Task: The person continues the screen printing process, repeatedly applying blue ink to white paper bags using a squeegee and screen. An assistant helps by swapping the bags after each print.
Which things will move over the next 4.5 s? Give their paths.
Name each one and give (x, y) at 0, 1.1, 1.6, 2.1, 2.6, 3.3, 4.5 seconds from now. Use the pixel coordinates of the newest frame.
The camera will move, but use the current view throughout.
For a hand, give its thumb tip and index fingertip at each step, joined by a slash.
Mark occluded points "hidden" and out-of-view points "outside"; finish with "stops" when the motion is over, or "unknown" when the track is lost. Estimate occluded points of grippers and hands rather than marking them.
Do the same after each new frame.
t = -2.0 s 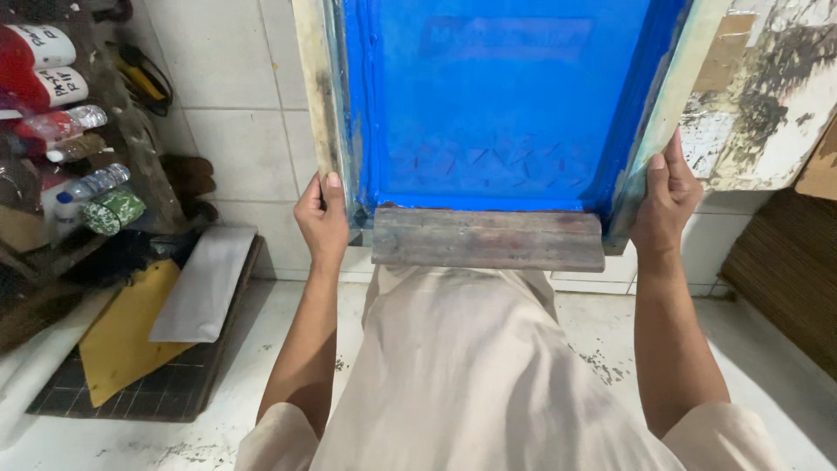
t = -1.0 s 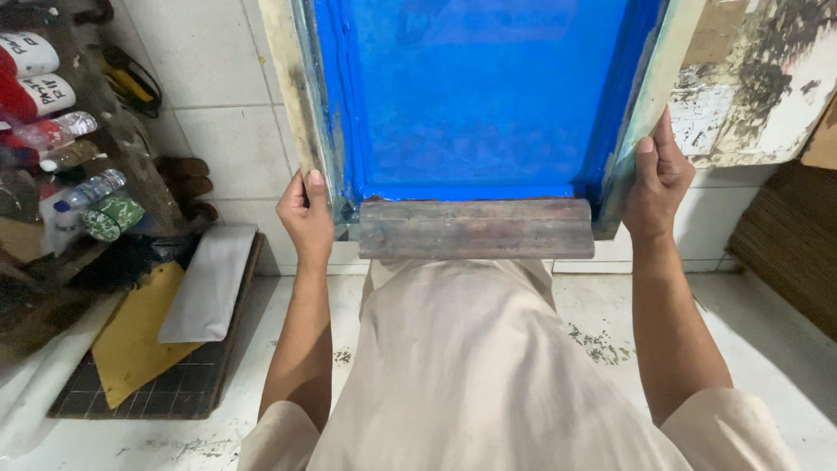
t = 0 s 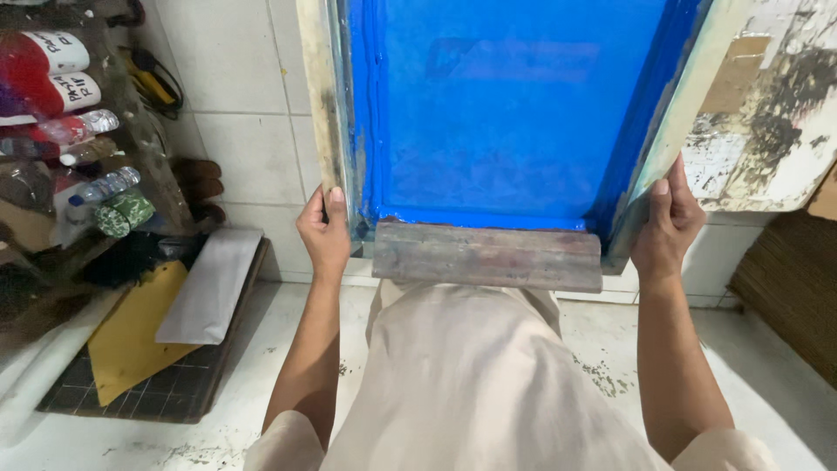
left hand: (336, 197)/(347, 197) (338, 209)/(335, 197) (334, 192)/(334, 226) (334, 193)/(333, 225) (336, 195)/(335, 225) (334, 195)/(331, 228) (329, 192)/(338, 217)

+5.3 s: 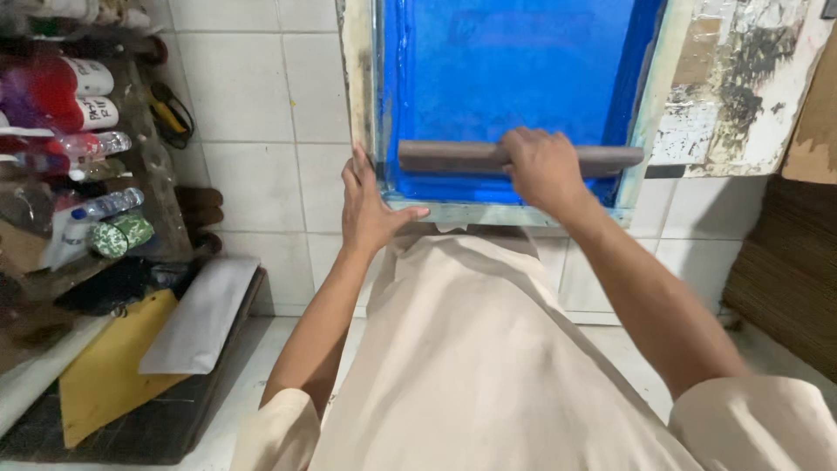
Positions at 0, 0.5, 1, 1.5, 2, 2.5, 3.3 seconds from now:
wooden printing screen with blue mesh: (518, 50) (521, 22) (517, 18) (513, 14) (511, 35) (504, 75) (542, 25)
wooden squeegee: (521, 158) (527, 92) outside outside (535, 35) (501, 208) (538, 236)
left hand: (433, 223)/(357, 152) (428, 217)/(358, 148) (424, 220)/(353, 157) (426, 221)/(353, 159) (424, 216)/(351, 153) (414, 230)/(352, 148) (376, 184)/(364, 189)
right hand: (513, 171)/(512, 163) (519, 114)/(519, 96) unknown

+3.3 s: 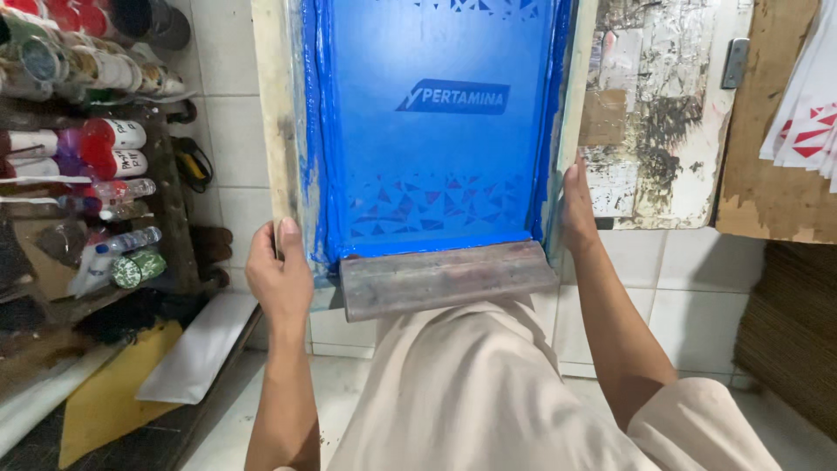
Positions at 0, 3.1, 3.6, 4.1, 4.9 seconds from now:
wooden printing screen with blue mesh: (438, 102) outside outside (622, 370) (445, 109)
wooden squeegee: (449, 279) outside outside (488, 442) (445, 271)
left hand: (292, 229)/(290, 233) outside outside/(498, 430) (431, 323)/(438, 287) (311, 227)/(320, 227)

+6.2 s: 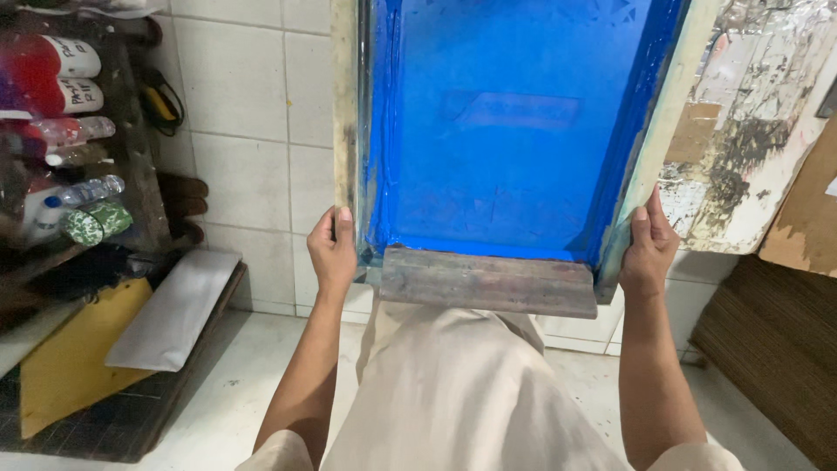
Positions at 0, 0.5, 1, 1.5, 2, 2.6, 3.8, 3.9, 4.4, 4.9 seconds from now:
wooden printing screen with blue mesh: (510, 107) (509, 110) (510, 112) (509, 120) (511, 120) (510, 108) (506, 117) (507, 115) (506, 112) (508, 136)
wooden squeegee: (488, 281) (488, 279) (487, 277) (491, 275) (492, 276) (488, 277) (484, 286) (486, 284) (489, 282) (511, 247)
left hand: (345, 225)/(350, 219) (347, 216)/(345, 245) (348, 215)/(347, 244) (349, 215)/(347, 244) (350, 217)/(352, 242) (350, 217)/(348, 245) (343, 241)/(341, 230) (342, 239)/(340, 226) (346, 228)/(340, 216) (397, 298)/(336, 226)
right hand: (644, 217)/(659, 193) (640, 217)/(658, 193) (638, 213)/(653, 185) (642, 210)/(654, 183) (642, 212)/(655, 183) (641, 215)/(658, 189) (639, 219)/(653, 198) (639, 215)/(653, 193) (627, 222)/(652, 197) (491, 269)/(492, 249)

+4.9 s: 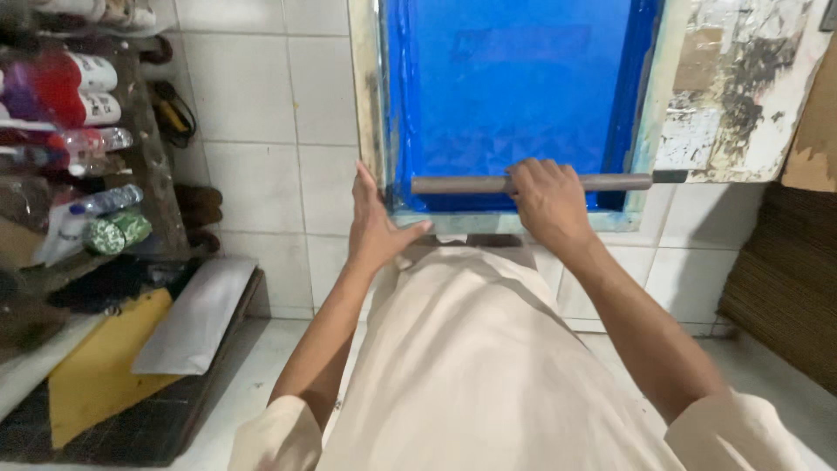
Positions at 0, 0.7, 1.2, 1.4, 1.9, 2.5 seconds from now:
wooden printing screen with blue mesh: (521, 59) (527, 35) (525, 28) (523, 38) (515, 25) (515, 67)
wooden squeegee: (531, 184) (539, 70) outside outside outside (524, 203)
right hand: (513, 209)/(513, 188) (536, 90)/(534, 78) unknown

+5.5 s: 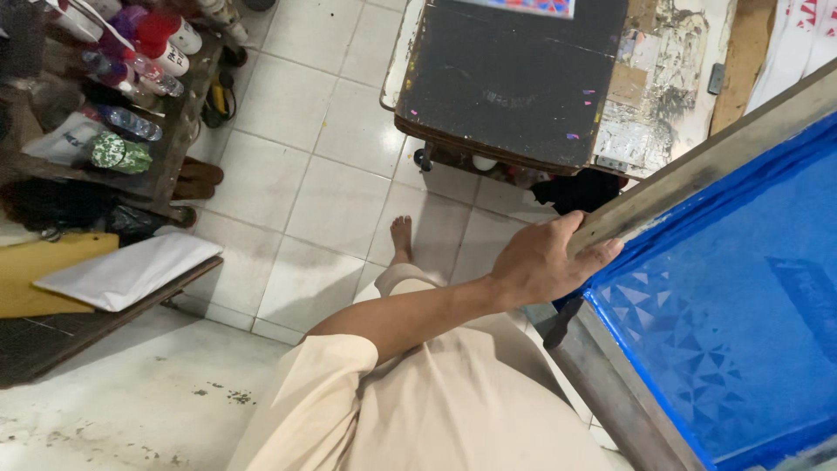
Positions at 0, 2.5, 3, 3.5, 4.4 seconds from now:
wooden printing screen with blue mesh: (778, 307) (685, 86) (531, 31) (524, 36) (524, 17)
wooden squeegee: (617, 399) (553, 198) (502, 140) (500, 133) (504, 92)
left hand: (619, 257)/(592, 236) (511, 50)/(504, 77) (392, 79)/(392, 90) (386, 91)/(386, 97) (404, 47)/(399, 64)

